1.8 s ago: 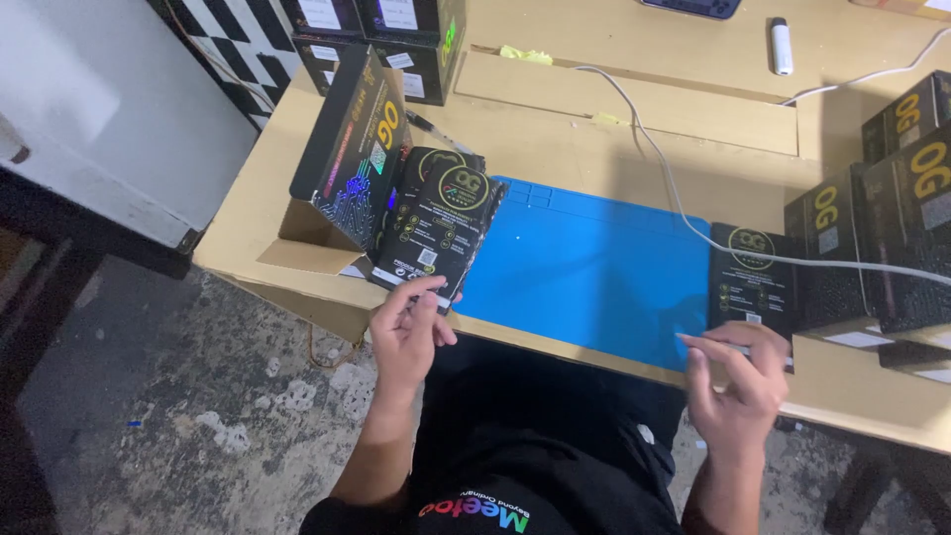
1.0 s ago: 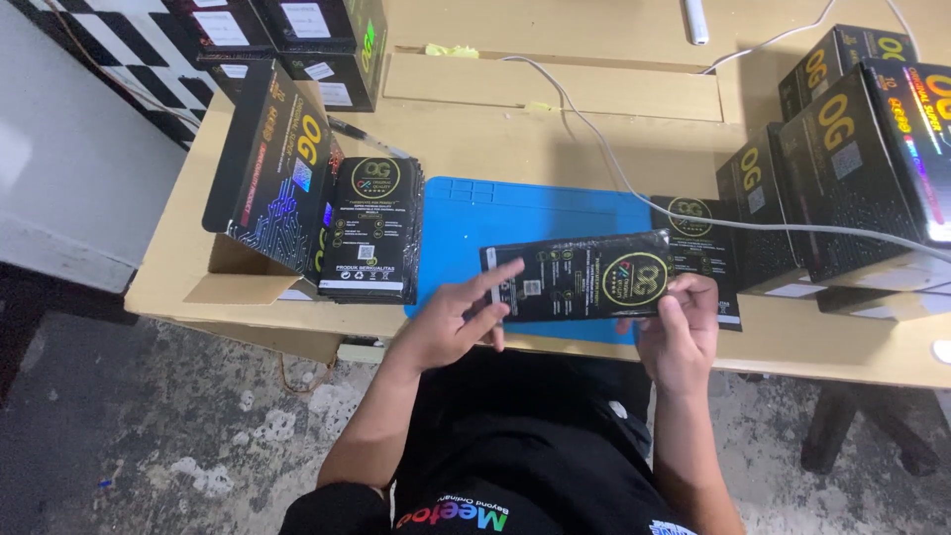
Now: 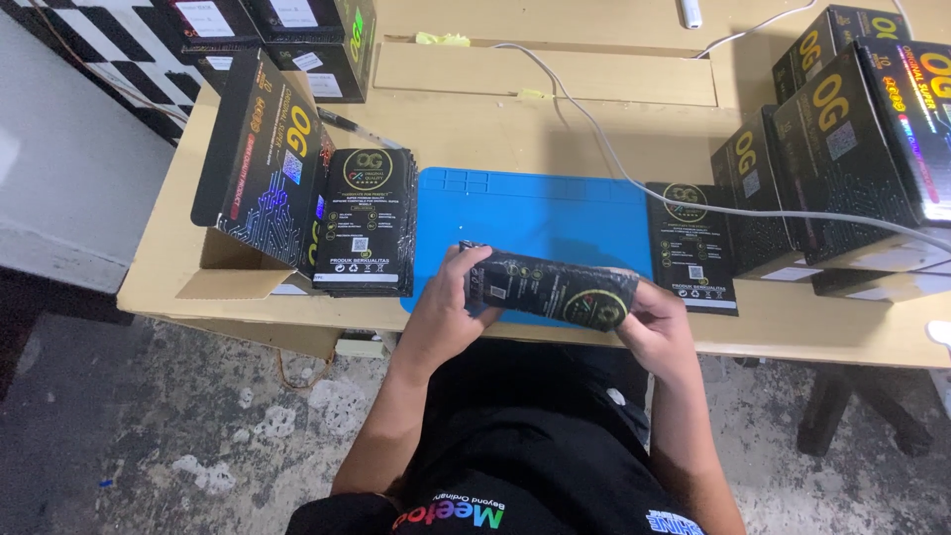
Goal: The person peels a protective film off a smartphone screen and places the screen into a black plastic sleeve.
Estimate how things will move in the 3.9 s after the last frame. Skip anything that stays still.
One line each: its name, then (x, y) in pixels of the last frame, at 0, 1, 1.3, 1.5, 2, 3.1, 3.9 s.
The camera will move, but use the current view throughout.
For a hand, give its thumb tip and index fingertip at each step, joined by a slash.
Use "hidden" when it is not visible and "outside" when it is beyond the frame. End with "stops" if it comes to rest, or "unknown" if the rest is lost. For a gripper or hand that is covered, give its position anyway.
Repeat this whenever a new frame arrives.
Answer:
black plastic sleeve with OG logo: (550, 288) (528, 244) (520, 224) (521, 222) (525, 225) (537, 251) (538, 235)
black smartphone screen with printed film: hidden (666, 266) (683, 245) (698, 245) (686, 245) (657, 259) (616, 282)
left hand: (506, 305)/(487, 247) (491, 281)/(438, 206) (492, 276)/(425, 199) (494, 277)/(423, 198) (464, 261)/(463, 210) (516, 316)/(524, 292) (527, 316)/(521, 279)
right hand: (601, 302)/(593, 295) (682, 283)/(676, 280) (721, 285)/(716, 282) (737, 292)/(734, 287) (726, 291)/(718, 288) (701, 287)/(694, 286) (664, 296)/(652, 300)

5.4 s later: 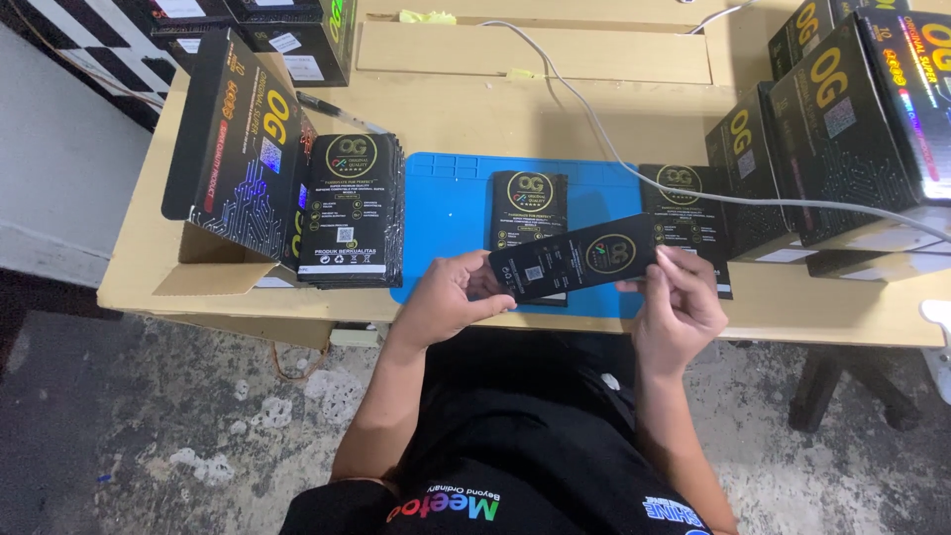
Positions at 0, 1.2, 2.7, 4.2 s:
black smartphone screen with printed film: (574, 260) (552, 241) stops
left hand: (512, 308)/(513, 271) (489, 270)/(492, 254) (479, 267)/(482, 251) (476, 266)/(483, 254)
right hand: (653, 269)/(657, 260) (617, 287)/(616, 290) (641, 282)/(631, 290) (635, 287)/(627, 294)

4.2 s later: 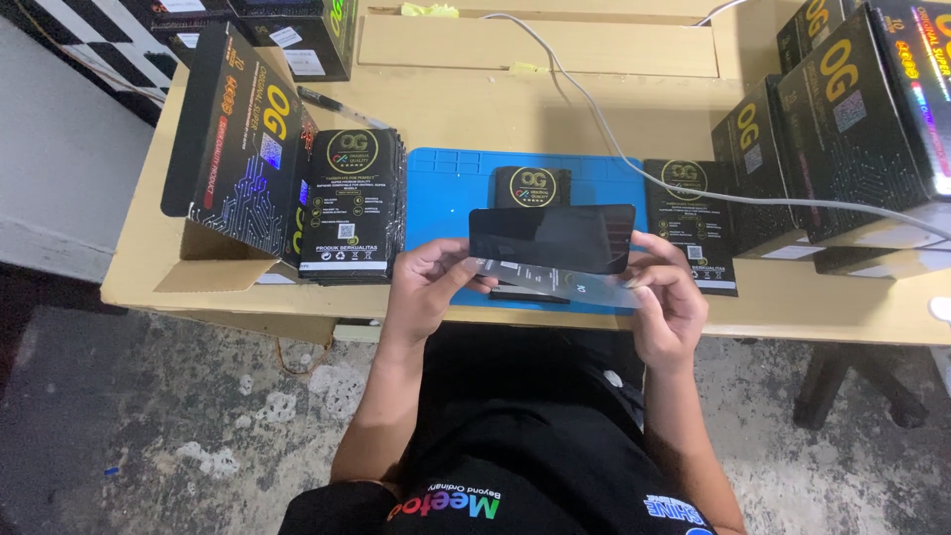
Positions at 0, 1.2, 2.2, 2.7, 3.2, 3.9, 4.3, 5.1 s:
black smartphone screen with printed film: (551, 239) (551, 239) (551, 243) (552, 245) (553, 247) (551, 260) (545, 271) (559, 277)
left hand: (478, 263)/(484, 251) (477, 259)/(484, 248) (476, 264)/(481, 252) (477, 266)/(482, 254) (479, 265)/(483, 253) (479, 275)/(489, 249) (474, 285)/(492, 251) (482, 266)/(504, 266)
right hand: (638, 284)/(630, 291) (637, 286)/(629, 290) (640, 280)/(634, 287) (641, 277)/(635, 281) (649, 277)/(647, 279) (636, 282)/(635, 285) (633, 291)/(629, 294) (652, 281)/(643, 290)

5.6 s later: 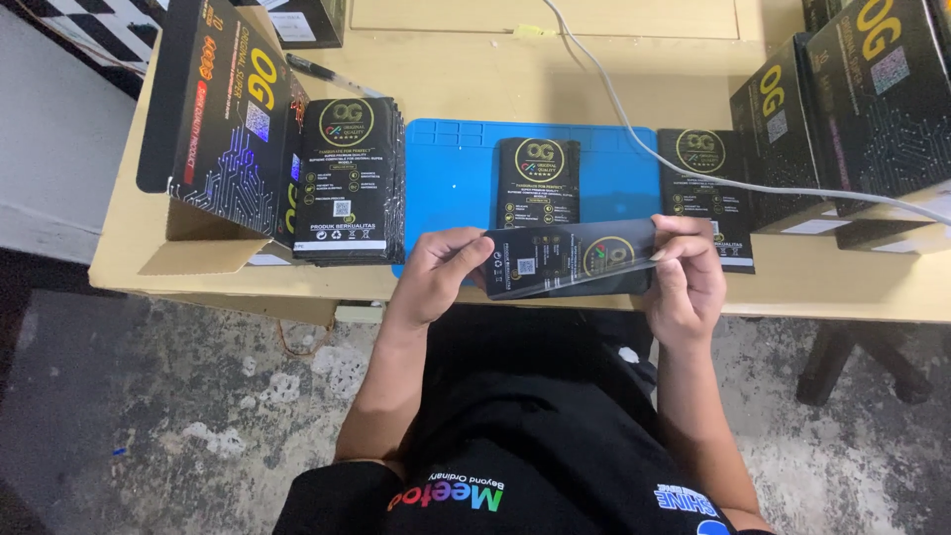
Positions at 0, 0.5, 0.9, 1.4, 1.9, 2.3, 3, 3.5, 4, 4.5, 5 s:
left hand: (476, 241)/(492, 251) (488, 242)/(503, 257) (485, 242)/(493, 262) (479, 244)/(487, 268) (477, 241)/(483, 266) (480, 241)/(488, 268) stops

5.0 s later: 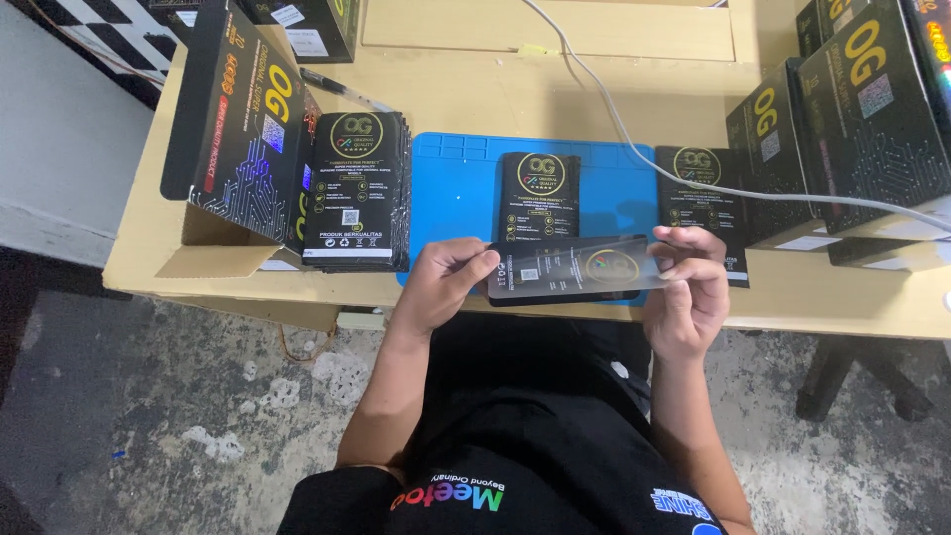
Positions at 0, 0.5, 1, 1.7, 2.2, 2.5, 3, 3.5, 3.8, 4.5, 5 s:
black smartphone screen with printed film: (569, 269) (568, 268) (567, 267) (566, 262) (550, 220) (538, 198) (540, 195) (546, 203) (558, 218) (557, 218) (552, 210)
left hand: (486, 253)/(493, 274) (485, 253)/(493, 270) (483, 250)/(492, 269) (479, 249)/(494, 259) (483, 243)/(499, 237) (487, 247)/(494, 235) (486, 246)/(489, 237) (489, 249)/(492, 240) stops
right hand: (675, 271)/(669, 281) (675, 271)/(668, 283) (673, 269)/(667, 281) (668, 264)/(663, 274) (674, 264)/(667, 270) (650, 270)/(645, 274) (635, 273)/(630, 276) (627, 274)/(623, 246) (593, 295)/(604, 223) (625, 271)/(663, 201) (616, 266)/(627, 213)

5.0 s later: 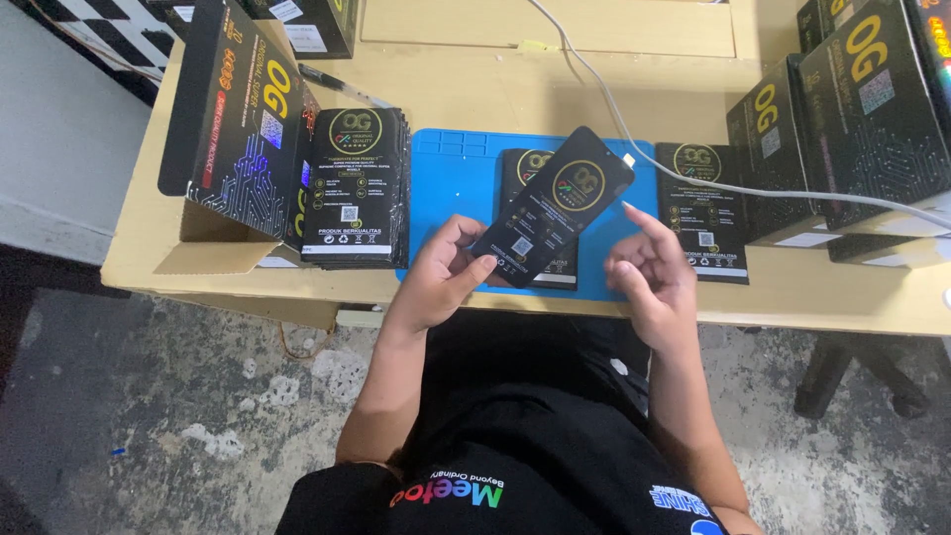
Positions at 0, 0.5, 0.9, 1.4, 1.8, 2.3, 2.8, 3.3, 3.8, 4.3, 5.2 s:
black smartphone screen with printed film: (553, 207) (566, 225) (576, 235) (578, 238) (562, 213) (601, 217) (587, 210) (562, 191) (566, 199) (564, 200) (554, 189)
left hand: (488, 258)/(487, 242) (497, 268)/(500, 247) (508, 273)/(507, 256) (509, 280)/(510, 259) (510, 270)/(505, 246) (550, 280)/(541, 250) (543, 280)/(533, 253) (548, 269)/(531, 246) (551, 273)/(536, 253) (548, 276)/(533, 253) (542, 267)/(528, 244)
right hand: (617, 263)/(629, 210) (610, 227)/(606, 206) (634, 232)/(625, 241) (652, 217)/(614, 258) (621, 225)/(598, 212) (617, 228)/(603, 209) (638, 231)/(605, 196) (569, 246)/(560, 225) (590, 245)/(575, 233) (578, 246)/(561, 235) (559, 260)/(552, 238)

